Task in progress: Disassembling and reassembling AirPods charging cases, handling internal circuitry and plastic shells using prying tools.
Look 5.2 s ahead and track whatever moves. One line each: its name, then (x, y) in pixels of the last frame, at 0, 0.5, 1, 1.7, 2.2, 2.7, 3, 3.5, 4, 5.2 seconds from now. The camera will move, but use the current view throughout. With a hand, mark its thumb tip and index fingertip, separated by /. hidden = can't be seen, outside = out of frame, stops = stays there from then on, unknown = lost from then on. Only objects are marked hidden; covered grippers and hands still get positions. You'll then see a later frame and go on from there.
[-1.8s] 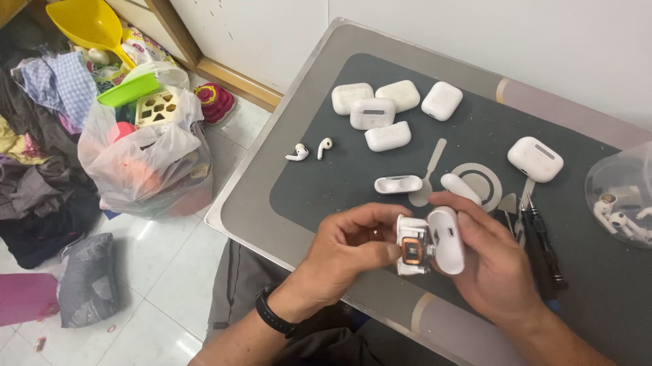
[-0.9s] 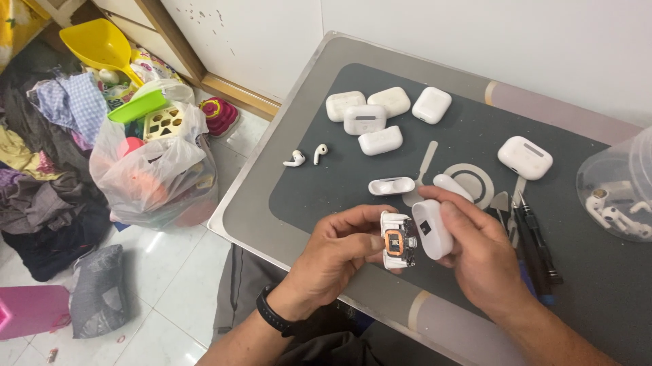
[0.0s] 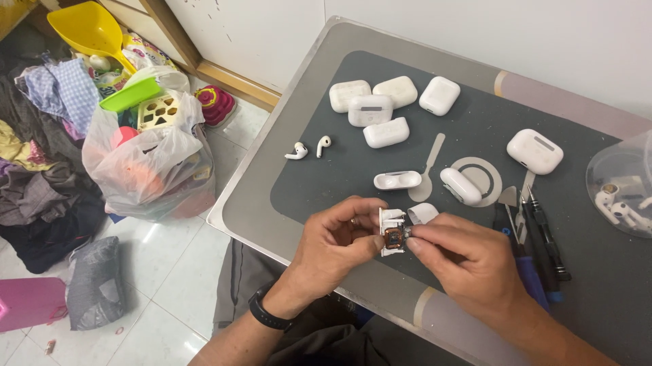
charging case inner assembly with copper coil: (393, 233) (395, 235) (398, 239) (392, 236) (390, 236) (382, 225) (360, 211) stops
white hollow charging case outer shell: (424, 213) (424, 213) (424, 213) (424, 213) (424, 213) (424, 213) (424, 213) (371, 267) (398, 261) (463, 194)
white lidless charging case body: (386, 132) (386, 132) (386, 132) (386, 132) (386, 132) (386, 132) (386, 132) (386, 132) (386, 132) (396, 148)
left hand: (385, 240)/(388, 213) (385, 243)/(391, 211) (385, 247)/(396, 216) (385, 242)/(388, 212) (380, 238)/(389, 208) (378, 235)/(380, 196) (362, 217)/(362, 187) (396, 316)/(384, 266) (377, 259)/(403, 242) (377, 156)/(386, 147)
right hand: (413, 241)/(408, 234) (415, 240)/(410, 238) (417, 246)/(413, 243) (408, 247)/(408, 232) (407, 250)/(407, 233) (425, 237)/(427, 220) (418, 266)/(430, 196) (434, 228)/(436, 208) (412, 257)/(402, 228) (480, 190)/(447, 200)

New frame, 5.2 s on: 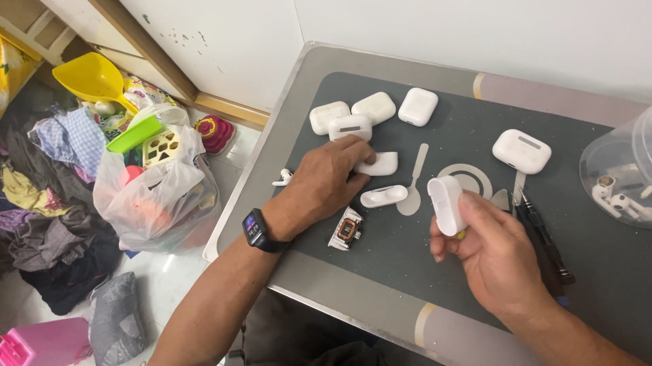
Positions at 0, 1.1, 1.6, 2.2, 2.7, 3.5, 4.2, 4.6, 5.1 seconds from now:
white hollow charging case outer shell: (446, 204) (439, 227) (440, 231) stops
white lidless charging case body: (378, 164) (397, 215) (428, 245) (393, 254) (394, 263) (392, 259) (363, 272) (368, 275) (379, 286)
blue-handled flat screwdriver: (536, 279) (536, 279) (536, 279) (536, 279) (536, 279) (536, 279) (540, 285) outside outside
left hand: (360, 173)/(368, 164) (389, 227)/(386, 192) (411, 251)/(415, 228) (390, 254)/(388, 230) (392, 257)/(395, 228) (383, 257)/(388, 241) (359, 244)/(380, 243) (355, 239)/(384, 243) (373, 256)/(402, 252)
right hand: (466, 198)/(434, 210) (452, 225)/(454, 191) (419, 255)/(421, 224) (415, 262)/(407, 241) (412, 275)/(406, 231) (399, 279)/(376, 265) (543, 308)/(541, 250) (451, 327)/(423, 307) (404, 317)/(386, 344)

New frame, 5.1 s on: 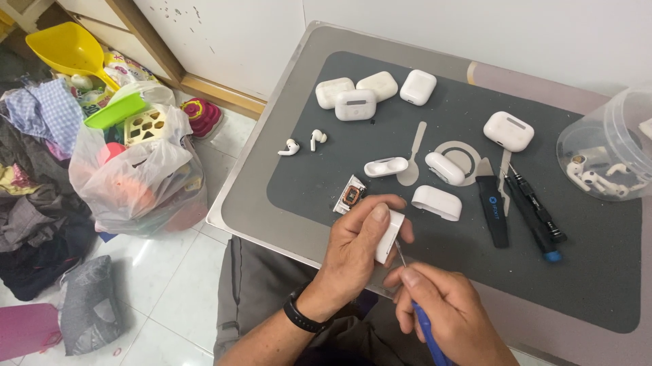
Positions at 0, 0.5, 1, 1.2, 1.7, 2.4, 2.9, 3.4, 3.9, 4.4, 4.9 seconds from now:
white lidless charging case body: (388, 236) (403, 243) (405, 243) (404, 239) (398, 232) (396, 228) (383, 220) (388, 224) (393, 221) (389, 225) (391, 226)
blue-handled flat screwdriver: (424, 325) (449, 329) (457, 324) (427, 325) (422, 320) (433, 342) (428, 330) (435, 328) (432, 350) (445, 329) (438, 321)
left hand: (384, 208)/(407, 209) (421, 247)/(412, 210) (425, 243)/(420, 215) (404, 214)/(424, 221) (393, 207)/(417, 207) (415, 227)/(411, 216) (385, 200)/(396, 193) (391, 209)/(403, 195) (408, 217)/(405, 200) (390, 205)/(400, 193) (391, 207)/(404, 198)
right hand: (405, 271)/(386, 298) (431, 271)/(419, 298) (449, 273)/(421, 269) (418, 280)/(400, 290) (409, 268)/(389, 283) (409, 256)/(429, 295) (405, 266)/(389, 286) (401, 261)/(387, 290) (400, 257)/(420, 286) (415, 255)/(412, 287) (409, 249)/(389, 270)

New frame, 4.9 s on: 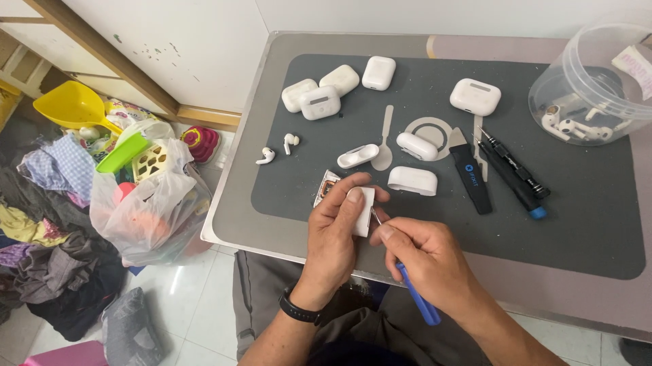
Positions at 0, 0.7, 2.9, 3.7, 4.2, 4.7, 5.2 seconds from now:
charging case inner assembly with copper coil: (327, 187) (327, 187) (357, 203) (349, 212) (336, 196) (341, 197) (331, 188)
white lidless charging case body: (362, 210) (362, 196) (280, 185) stops
blue-handled flat screwdriver: (417, 293) (406, 301) (468, 230) stops
tiny metal charging port ring: hidden hidden (373, 209) (367, 217) (390, 217) (390, 216) (397, 228)
left hand: (357, 192)/(372, 181) (375, 191)/(367, 172) (350, 203)/(348, 171) (345, 224)/(351, 197) (339, 205)/(342, 180) (345, 200)/(347, 174) (334, 193)/(330, 177)
right hand: (385, 229)/(372, 253) (386, 212)/(381, 240) (413, 251)/(413, 262) (372, 218)/(372, 221) (389, 225)/(384, 220) (391, 221)/(388, 215) (398, 232)/(393, 230)

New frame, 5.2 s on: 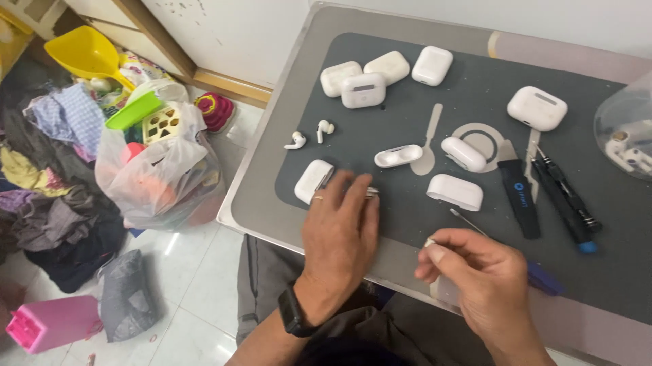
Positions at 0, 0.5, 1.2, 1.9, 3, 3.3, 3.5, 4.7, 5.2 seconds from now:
charging case inner assembly with copper coil: (371, 193) (367, 204) (367, 204) (367, 204) (367, 204) (367, 204) (367, 204) (376, 207) (361, 202)
white hollow charging case outer shell: (454, 192) (454, 192) (450, 180) (419, 196) (427, 186) (428, 181) (428, 182) (438, 179) (437, 182)
tiny metal charging port ring: (429, 242) (422, 249) (404, 244) (399, 216) (396, 234) stops
left hand: (371, 198)/(369, 179) (416, 253)/(425, 242) (400, 250)/(408, 247) (404, 224)/(402, 214) (319, 217)/(312, 200) (313, 190)/(311, 175) (324, 199)/(317, 188) (367, 219)/(359, 183) (359, 216)/(346, 182)
right hand: (432, 248)/(426, 244) (428, 249)/(416, 253) (462, 199)/(455, 171) (426, 221)/(424, 173) (436, 209)/(426, 166) (425, 205)/(425, 163) (432, 198)/(426, 167) (439, 196)/(441, 150) (439, 202)/(443, 149)

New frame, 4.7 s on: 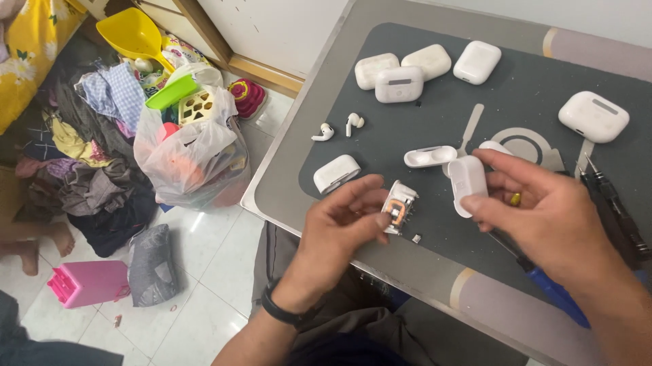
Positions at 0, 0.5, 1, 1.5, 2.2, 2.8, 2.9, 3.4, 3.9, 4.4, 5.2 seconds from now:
charging case inner assembly with copper coil: (398, 207) (383, 201) (413, 203) (431, 200) (429, 201) (460, 200) (465, 200) (472, 191) (462, 193) (464, 190) (467, 186)
white hollow charging case outer shell: (469, 185) (467, 187) (451, 198) (450, 199) (447, 200) (459, 205) (459, 212) (466, 205) (461, 194) (476, 207) (461, 198)
left hand: (387, 219)/(383, 181) (380, 215)/(370, 179) (406, 216)/(405, 183) (430, 214)/(427, 192) (430, 216)/(432, 196) (462, 232)/(464, 185) (462, 237)/(464, 180) (468, 226)/(451, 195) (443, 202)/(445, 178) (443, 207)/(457, 196) (455, 221)/(449, 191)
right hand: (467, 203)/(475, 154) (466, 209)/(477, 153) (452, 226)/(450, 165) (452, 222)/(447, 167) (454, 223)/(452, 165) (473, 205)/(457, 169) (484, 193)/(457, 169) (493, 185)/(456, 189) (478, 208)/(470, 154) (458, 224)/(464, 188) (496, 183)/(451, 182)

